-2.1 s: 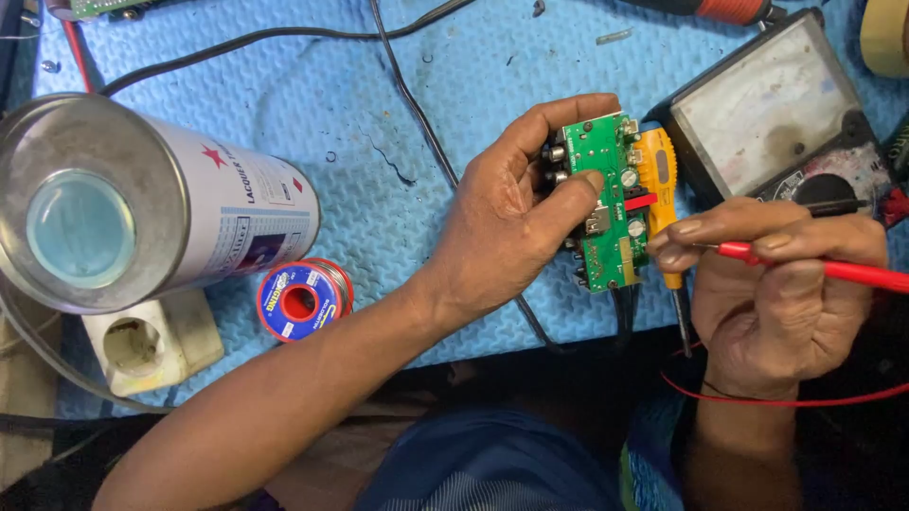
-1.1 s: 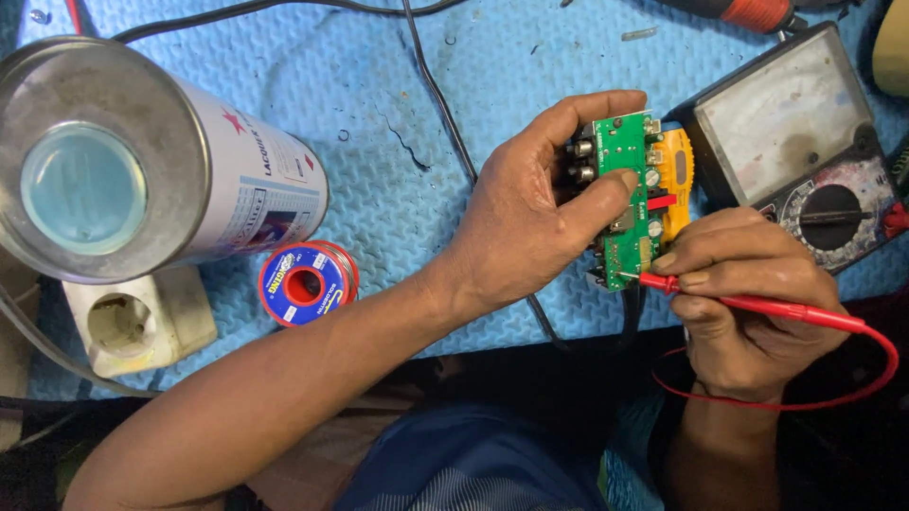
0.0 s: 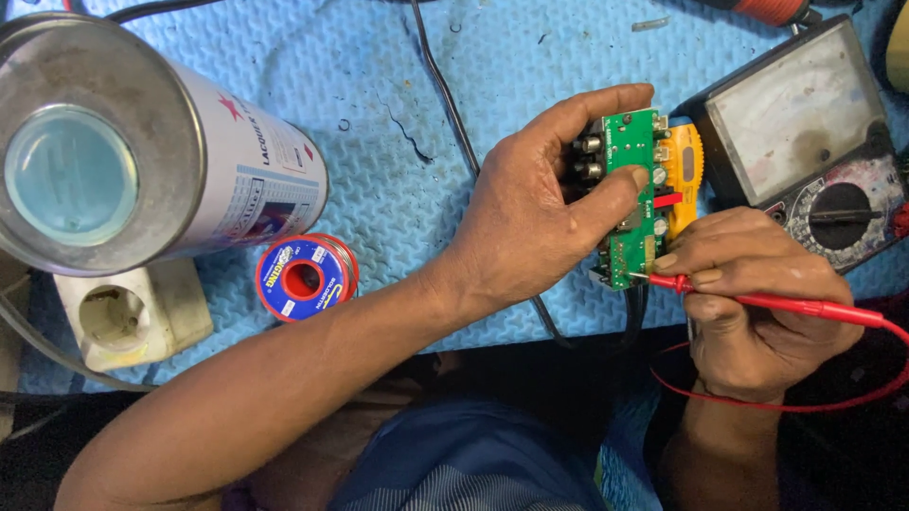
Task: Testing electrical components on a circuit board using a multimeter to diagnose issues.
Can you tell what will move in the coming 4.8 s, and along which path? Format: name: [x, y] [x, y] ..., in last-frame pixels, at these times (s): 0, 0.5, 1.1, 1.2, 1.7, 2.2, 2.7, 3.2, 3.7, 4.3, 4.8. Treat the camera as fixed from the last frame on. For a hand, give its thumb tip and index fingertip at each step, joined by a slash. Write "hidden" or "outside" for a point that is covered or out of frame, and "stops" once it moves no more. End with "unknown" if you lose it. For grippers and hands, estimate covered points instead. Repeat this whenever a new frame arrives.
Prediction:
red multimeter probe: [753, 299] [749, 297] [767, 291] [764, 288] [737, 281] [744, 273] [739, 271] [743, 269] [742, 274] [731, 285] [742, 277]
right hand: [701, 300]/[706, 284] [684, 294]/[683, 289] [703, 284]/[706, 281] [700, 280]/[715, 269] [664, 270]/[681, 264] [680, 263]/[697, 251] [672, 259]/[688, 252] [674, 255]/[692, 248] [678, 263]/[697, 255] [654, 273]/[677, 266] [678, 263]/[694, 256]

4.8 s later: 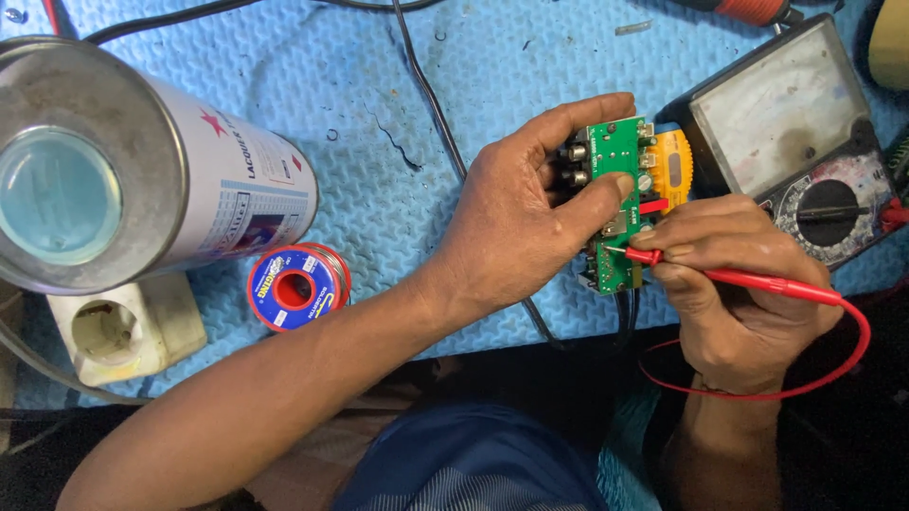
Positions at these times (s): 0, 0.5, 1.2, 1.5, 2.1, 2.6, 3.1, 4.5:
green circuit board with audio jacks: [615, 204] [616, 205] [616, 207] [624, 211] [641, 236] [662, 309] [719, 395] [491, 413]
red multimeter probe: [729, 278] [729, 277] [728, 281] [734, 281] [783, 291] [891, 301] outside [563, 371]
left hand: [624, 180]/[637, 107] [622, 182]/[639, 108] [625, 185]/[640, 110] [625, 187]/[636, 113] [640, 216]/[676, 116] [649, 297]/[747, 210] [717, 369]/[834, 315] [479, 382]/[463, 305]
right hand: [666, 266]/[682, 258] [662, 264]/[681, 258] [663, 266]/[680, 262] [683, 258]/[701, 259] [770, 291]/[748, 266] [849, 285]/[835, 268] outside/[883, 290] [679, 220]/[576, 164]

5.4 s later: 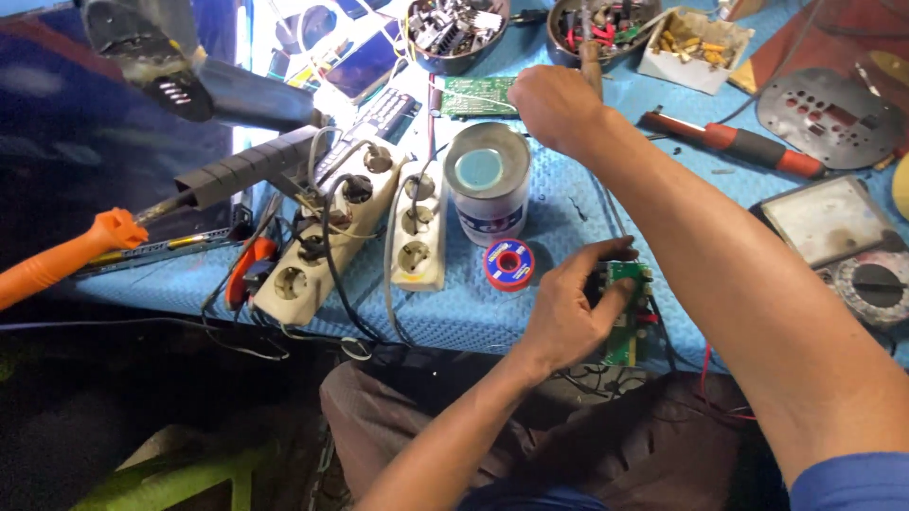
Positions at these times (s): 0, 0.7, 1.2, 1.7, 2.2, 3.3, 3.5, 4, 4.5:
left hand: [627, 282]/[628, 242] [617, 281]/[621, 243] [614, 281]/[623, 240] [613, 282]/[621, 241] [613, 283]/[618, 242] [626, 280]/[630, 250] [622, 280]/[628, 243] [621, 281]/[613, 281] [614, 282]/[617, 265]
right hand: [547, 106]/[539, 117] [544, 113]/[541, 111] [500, 109]/[494, 100] [479, 174]/[466, 151] [486, 174]/[468, 169] [469, 165]/[484, 173] [471, 168]/[487, 175] [453, 175]/[475, 172] [455, 175]/[471, 173]

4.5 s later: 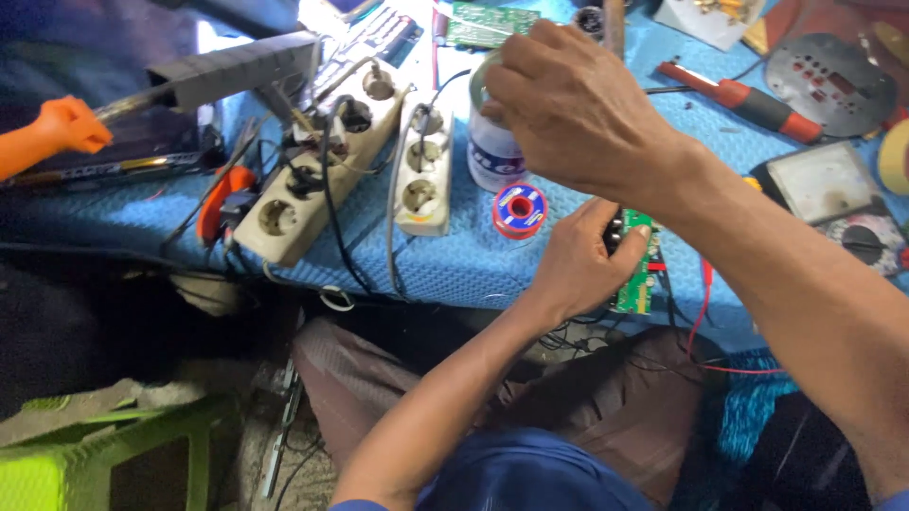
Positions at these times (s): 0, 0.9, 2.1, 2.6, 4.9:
left hand: [637, 231]/[638, 214] [640, 230]/[643, 194] [638, 231]/[644, 194] [642, 230]/[644, 194] [647, 224]/[653, 190]
right hand: [484, 102]/[502, 100] [506, 91]/[526, 98] [545, 84]/[523, 104] [530, 86]/[519, 100] unknown

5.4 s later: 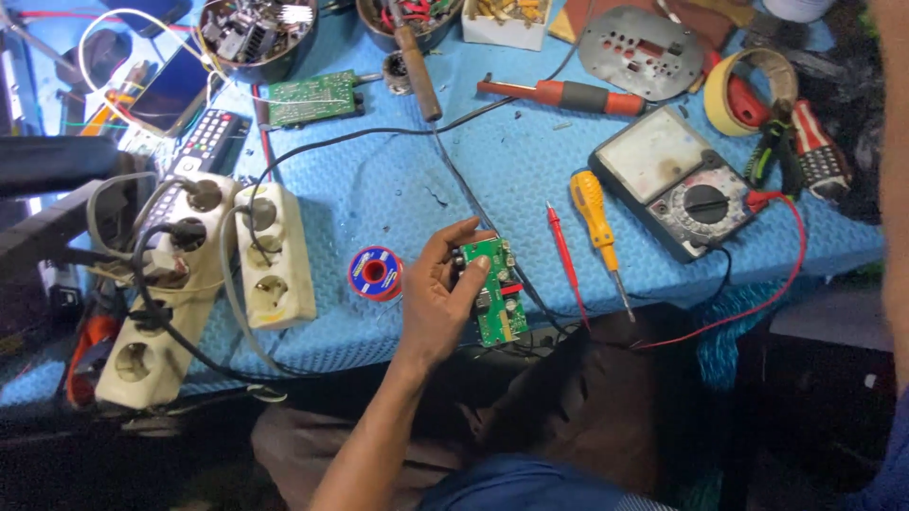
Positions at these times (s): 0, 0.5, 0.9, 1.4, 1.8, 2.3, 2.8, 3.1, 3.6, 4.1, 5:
green circuit board with audio jacks: [494, 291] [480, 288] [461, 272] [487, 200] [439, 252] [482, 167] [560, 124] [515, 163] [476, 100] [442, 30] outside
red and blue solder spool: [375, 273] [375, 273] [375, 273] [375, 273] [374, 270] [344, 286] [26, 404] [19, 321] hidden hidden hidden
left hand: [485, 259]/[479, 220] [470, 261]/[456, 212] [445, 263]/[408, 200] [367, 270]/[341, 203] [389, 284]/[377, 245] [359, 296]/[323, 260] [36, 398]/outside [31, 323]/outside [87, 259]/[53, 246] [50, 306]/[22, 280] outside

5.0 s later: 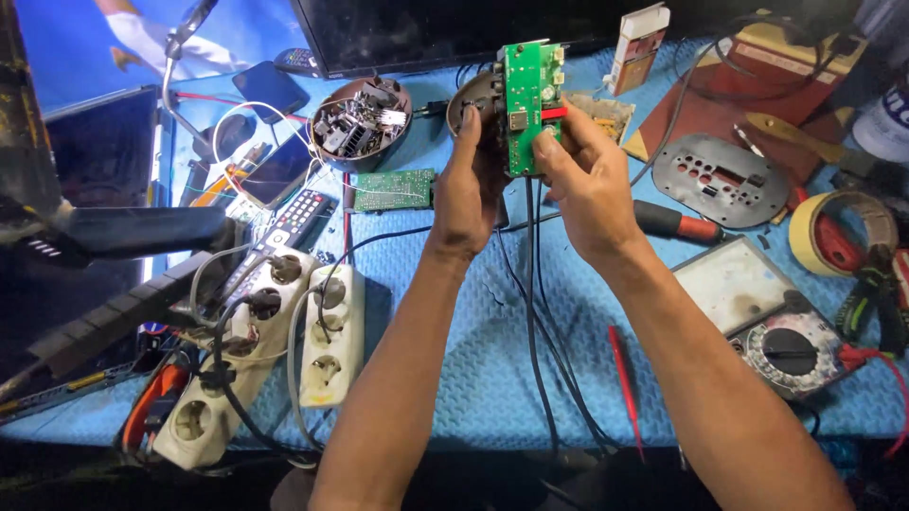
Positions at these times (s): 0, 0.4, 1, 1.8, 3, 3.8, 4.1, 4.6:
green circuit board with audio jacks: [530, 109] [514, 129] [507, 143] [501, 148] [499, 151] stops
left hand: [473, 109]/[516, 87] [476, 134]/[511, 110] [480, 143]/[495, 120] [482, 135]/[489, 107] [478, 135]/[492, 113] [463, 137]/[483, 123] [463, 141]/[482, 126] [473, 139]/[486, 120]
right hand: [541, 132]/[525, 105] [524, 150]/[539, 100] [527, 149]/[530, 107] [521, 151]/[525, 115] [515, 155]/[523, 121] [527, 153]/[520, 120] stops

